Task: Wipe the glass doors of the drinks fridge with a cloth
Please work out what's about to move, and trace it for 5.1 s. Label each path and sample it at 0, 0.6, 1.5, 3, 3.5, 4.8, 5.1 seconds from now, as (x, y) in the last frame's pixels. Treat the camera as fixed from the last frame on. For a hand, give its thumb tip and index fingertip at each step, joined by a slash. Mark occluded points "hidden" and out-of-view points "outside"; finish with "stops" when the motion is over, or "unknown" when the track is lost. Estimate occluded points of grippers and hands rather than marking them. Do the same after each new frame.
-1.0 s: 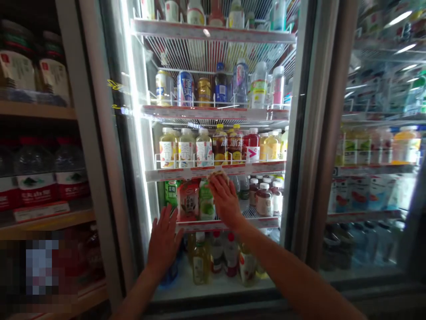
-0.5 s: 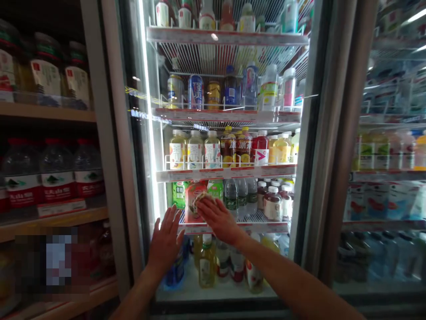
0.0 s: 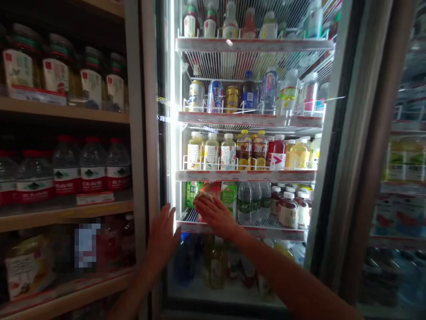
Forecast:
small beige cloth: (203, 200) (176, 194) (183, 191) (172, 161) (173, 154) (229, 157) (172, 147)
left hand: (177, 225)/(175, 208) (164, 230)/(161, 211) (200, 202)/(188, 190) (186, 172)/(174, 158) (190, 165)/(178, 151) (229, 173)/(233, 157) (188, 157)/(175, 143)
right hand: (203, 214)/(193, 206) (178, 211)/(168, 203) (272, 175)/(273, 158) (273, 175)/(271, 160) (274, 175)/(272, 160) (274, 166)/(274, 149) (274, 165)/(274, 149)

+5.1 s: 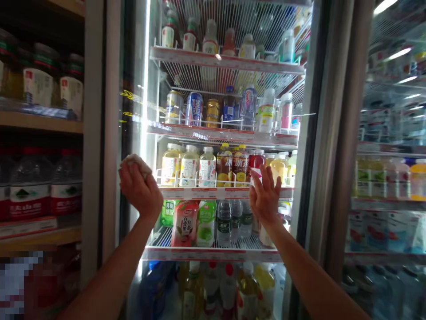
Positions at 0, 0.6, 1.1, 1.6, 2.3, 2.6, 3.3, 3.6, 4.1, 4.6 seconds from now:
small beige cloth: (136, 165) (195, 173) (204, 181) (202, 178) (195, 173) (187, 170) (184, 178) (165, 177) (168, 178) (153, 173)
left hand: (157, 176)/(140, 161) (200, 190)/(200, 173) (203, 198)/(206, 182) (204, 196)/(205, 179) (200, 190)/(200, 173) (196, 189)/(193, 172) (188, 197)/(188, 180) (178, 195)/(170, 178) (177, 196)/(171, 179) (169, 188)/(156, 172)

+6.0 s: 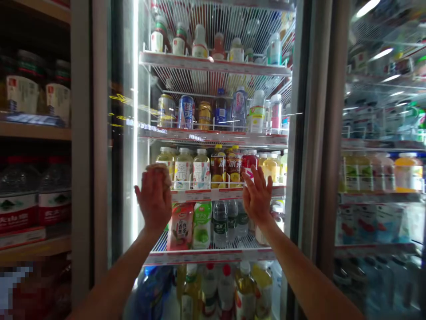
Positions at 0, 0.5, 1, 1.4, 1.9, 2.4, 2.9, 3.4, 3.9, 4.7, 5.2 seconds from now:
small beige cloth: (159, 172) (181, 176) (184, 179) (207, 190) (189, 174) (161, 166) (137, 158) (181, 160) (189, 155) (196, 147) (174, 135)
left hand: (169, 187)/(161, 170) (186, 193)/(183, 177) (185, 196)/(186, 179) (200, 205)/(209, 192) (185, 189)/(190, 174) (171, 181)/(168, 163) (156, 174)/(144, 156) (180, 176)/(182, 158) (184, 169)/(192, 155) (188, 161)/(196, 147) (180, 155)/(184, 139)

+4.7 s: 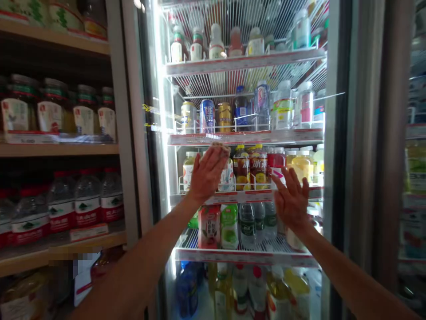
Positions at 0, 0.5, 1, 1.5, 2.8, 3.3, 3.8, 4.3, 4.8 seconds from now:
small beige cloth: (221, 151) (200, 142) (175, 141) (159, 138) (176, 135) (222, 139) (329, 144) (268, 150) (262, 137)
left hand: (214, 165)/(221, 151) (206, 160)/(209, 144) (191, 153)/(189, 140) (179, 147)/(171, 134) (193, 148)/(189, 133) (222, 163)/(216, 141) (207, 168)/(202, 148) stops
right hand: (275, 190)/(271, 174) (275, 190)/(270, 174) (275, 190)/(271, 173) (275, 190)/(270, 173) (275, 190)/(270, 174) (222, 163)/(217, 144) (315, 156)/(313, 139) (268, 169)/(262, 154) (263, 156)/(254, 141)

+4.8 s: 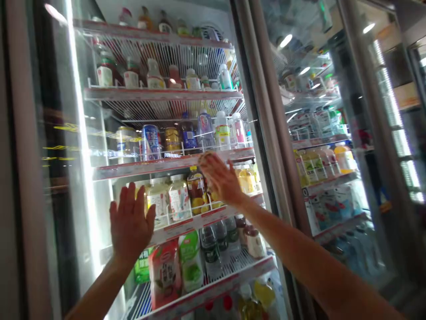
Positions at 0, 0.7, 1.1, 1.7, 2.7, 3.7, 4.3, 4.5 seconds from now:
small beige cloth: (207, 162) (249, 142) (238, 168) (263, 183) (270, 216) (222, 277) (219, 241) (214, 255)
left hand: (154, 206)/(142, 185) (153, 206)/(142, 187) (153, 212)/(143, 192) (187, 248)/(180, 231) (193, 263)/(184, 246) (198, 303)/(192, 283) (194, 310)/(193, 287) (195, 312)/(193, 288)
right hand: (211, 180)/(200, 167) (240, 154)/(238, 137) (235, 186)/(229, 170) (253, 200)/(253, 182) (270, 235)/(267, 222) (234, 284)/(219, 281) (228, 262)/(216, 252) (224, 272)/(210, 264)

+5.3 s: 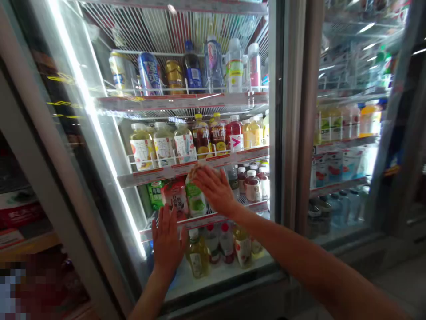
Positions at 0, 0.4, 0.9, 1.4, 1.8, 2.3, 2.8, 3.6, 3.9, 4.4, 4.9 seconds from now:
small beige cloth: (198, 174) (187, 176) (262, 184) (275, 187) (277, 196) (271, 191) (269, 198) (261, 180) (233, 188) (245, 175) (267, 157)
left hand: (182, 225)/(174, 208) (177, 229)/(174, 212) (188, 227)/(175, 212) (194, 224)/(174, 211) stops
right hand: (203, 193)/(193, 183) (198, 195)/(185, 187) (256, 195)/(255, 180) (263, 201)/(267, 186) (265, 209)/(268, 196) (261, 206)/(264, 193) (260, 213)/(265, 199) (255, 196)/(254, 183) (238, 201)/(231, 191) (249, 188)/(243, 174) (258, 174)/(260, 159)

